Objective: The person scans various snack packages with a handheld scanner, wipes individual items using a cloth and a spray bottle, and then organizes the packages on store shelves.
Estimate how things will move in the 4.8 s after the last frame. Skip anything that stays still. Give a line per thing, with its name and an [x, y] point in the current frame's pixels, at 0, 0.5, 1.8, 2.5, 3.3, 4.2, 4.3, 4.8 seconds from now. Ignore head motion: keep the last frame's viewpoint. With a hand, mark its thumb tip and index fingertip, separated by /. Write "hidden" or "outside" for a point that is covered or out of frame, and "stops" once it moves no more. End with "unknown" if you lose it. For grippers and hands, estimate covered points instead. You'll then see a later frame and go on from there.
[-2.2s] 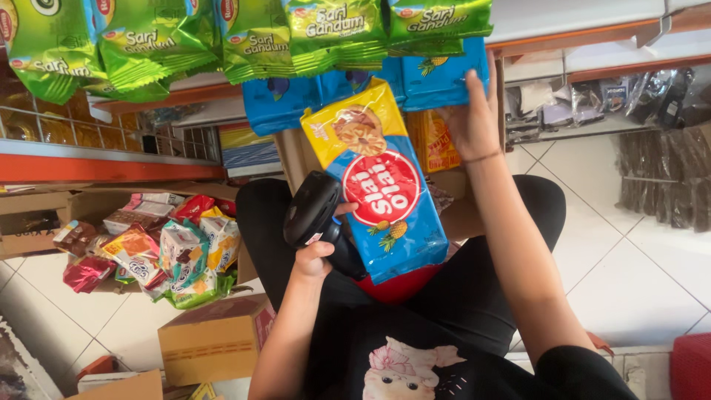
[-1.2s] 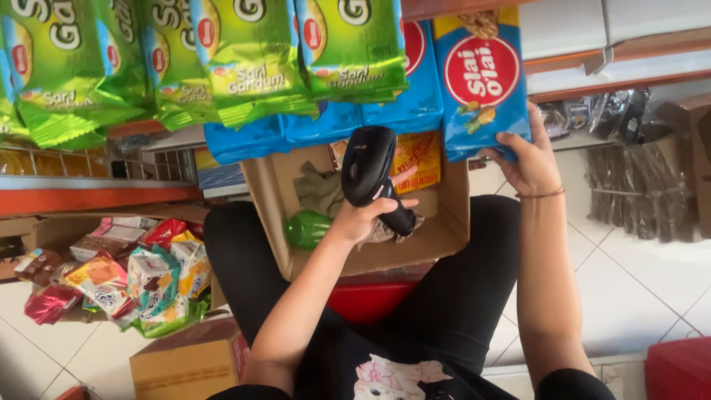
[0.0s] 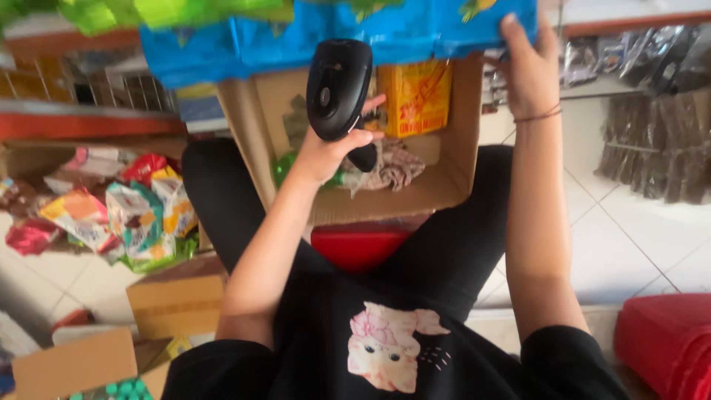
black handheld barcode scanner: [341, 98] [321, 172] [349, 197] [322, 194] [291, 229] [337, 304] [358, 306] [426, 317]
blue pineapple Slai O'lai pack: [483, 17] [481, 49] stops
brown chocolate wafer pack: [371, 94] [371, 94] [371, 94] [390, 124] [380, 261] [477, 314] [495, 305] [513, 267]
left hand: [368, 138]/[365, 90] [336, 191]/[339, 168] [351, 212]/[358, 193] [327, 217]/[340, 184] [292, 263]/[327, 200] [346, 353]/[374, 278] [362, 356]/[392, 290] [409, 351]/[414, 320]
right hand: [506, 32]/[518, 4] [371, 176]/[386, 150] [379, 130]/[382, 129] [384, 158]/[400, 152] [415, 255]/[435, 250] [465, 362]/[494, 292] [490, 334]/[510, 278] [510, 287]/[523, 248]

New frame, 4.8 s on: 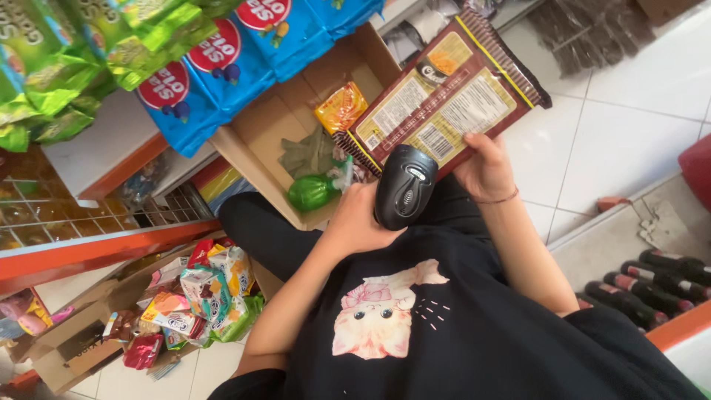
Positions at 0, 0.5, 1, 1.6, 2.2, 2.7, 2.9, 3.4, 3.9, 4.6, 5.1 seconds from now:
black handheld barcode scanner: [404, 189] [397, 168] [379, 170] [401, 116] [420, 13] [373, 41] [363, 41] [355, 35] [315, 111] [309, 123] [296, 136]
brown chocolate wafer pack: [442, 106] [445, 106] [426, 133] [442, 103] outside outside outside outside outside stops
yellow Square Puff pack: [341, 108] [341, 108] [341, 108] [341, 108] [341, 108] [341, 108] [341, 108] [341, 108] [341, 108] [329, 99] [350, 89]
left hand: [405, 224]/[398, 198] [407, 203]/[398, 158] [375, 199]/[403, 139] [400, 155]/[428, 110] [427, 59]/outside [389, 69]/[392, 24] [380, 65]/[382, 22] [373, 58]/[374, 18] [332, 131]/[327, 126] [324, 132]/[324, 130] [312, 153]/[307, 120]
right hand: [468, 136]/[464, 102] [464, 134]/[460, 105] [454, 156]/[435, 128] [462, 126]/[489, 70] [537, 43]/[505, 18] outside outside outside [392, 55]/[393, 45] [336, 98]/[348, 78] [378, 102]/[381, 78]

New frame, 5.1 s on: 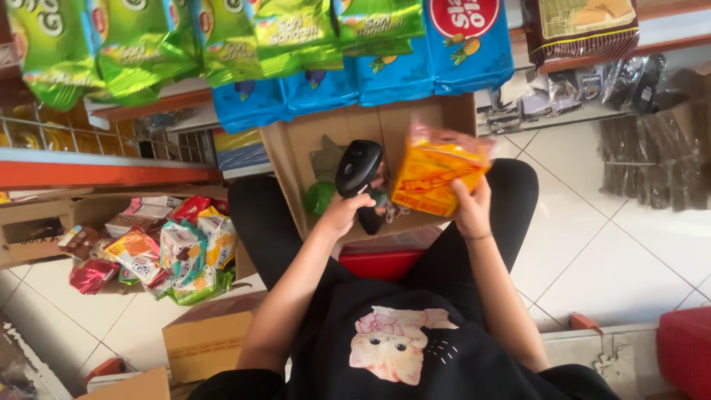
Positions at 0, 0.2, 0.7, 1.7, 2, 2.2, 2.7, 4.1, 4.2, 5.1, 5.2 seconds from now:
black handheld barcode scanner: [360, 178] [374, 196] [411, 222] [403, 215] [377, 207] [363, 204] [393, 168] [402, 167] stops
blue pineapple Slai O'lai pack: [467, 28] [467, 28] [467, 28] [467, 28] [467, 28] [467, 28] [467, 28] [467, 28] [467, 28] [462, 15] [459, 14]
yellow Square Puff pack: [441, 170] [450, 177] [460, 171] [465, 199] [438, 189] [441, 190] [515, 145] [562, 130] [558, 121] [569, 81] [566, 75]
left hand: [370, 202]/[375, 166] [379, 220]/[393, 197] [410, 264]/[410, 209] [411, 264]/[420, 226] [381, 251]/[397, 201] [369, 246]/[388, 194] [407, 193]/[417, 147] [495, 181]/[483, 147] [494, 175]/[474, 146] [443, 60]/[434, 54] [439, 61]/[428, 55]
right hand: [452, 182]/[461, 158] [479, 189]/[467, 166] [512, 197]/[488, 155] [506, 190]/[461, 168] [472, 201]/[468, 166] [459, 229]/[477, 162] [524, 194]/[546, 158] [602, 190]/[571, 146] [570, 190]/[547, 148] [562, 144]/[579, 113] [559, 140]/[581, 106]

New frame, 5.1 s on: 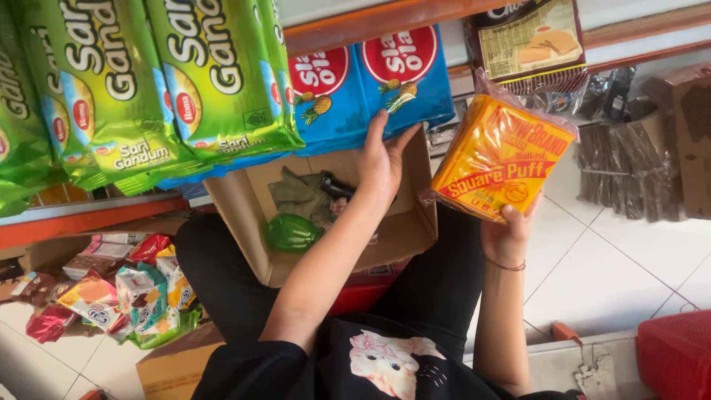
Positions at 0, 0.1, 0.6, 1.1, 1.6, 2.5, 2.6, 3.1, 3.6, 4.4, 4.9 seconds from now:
blue pineapple Slai O'lai pack: [402, 67] [399, 66] [367, 79] [340, 84] [336, 84] [342, 91] [345, 89] [348, 130] [357, 125] stops
blue pineapple Slai O'lai pack: [324, 87] [324, 87] [299, 97] [289, 113] [268, 168] [268, 168] [268, 168] [269, 160] [288, 144] [294, 138] [294, 138]
blue blueberry Slai O'lai pack: [244, 162] [244, 162] [244, 162] [244, 162] [244, 162] [244, 162] [244, 162] [244, 162] [201, 163] [228, 146] [249, 132]
blue blueberry Slai O'lai pack: [183, 179] [183, 179] [183, 179] [183, 179] [183, 179] [183, 179] [183, 179] [183, 179] [183, 179] [142, 174] [162, 163]
yellow Square Puff pack: [502, 158] [499, 151] [475, 122] [432, 86] [429, 73] [423, 64] [414, 68] [414, 68] [414, 68] hidden hidden
left hand: [385, 114]/[380, 102] [381, 115]/[373, 104] [346, 129]/[340, 119] [321, 136]/[311, 128] [317, 136]/[303, 126] [319, 133]/[313, 122] [309, 138]/[309, 125] [269, 161]/[269, 151] [213, 164]/[213, 155] [134, 176]/[138, 166] [164, 188]/[162, 181]
right hand: [507, 207]/[527, 170] [504, 203]/[528, 163] [492, 170]/[526, 122] [479, 114]/[478, 101] [456, 119]/[466, 112] [449, 98]/[442, 87] [426, 119]/[419, 110] [368, 129]/[362, 122] [305, 145]/[305, 141] [236, 162]/[239, 153] [256, 173]/[261, 160]

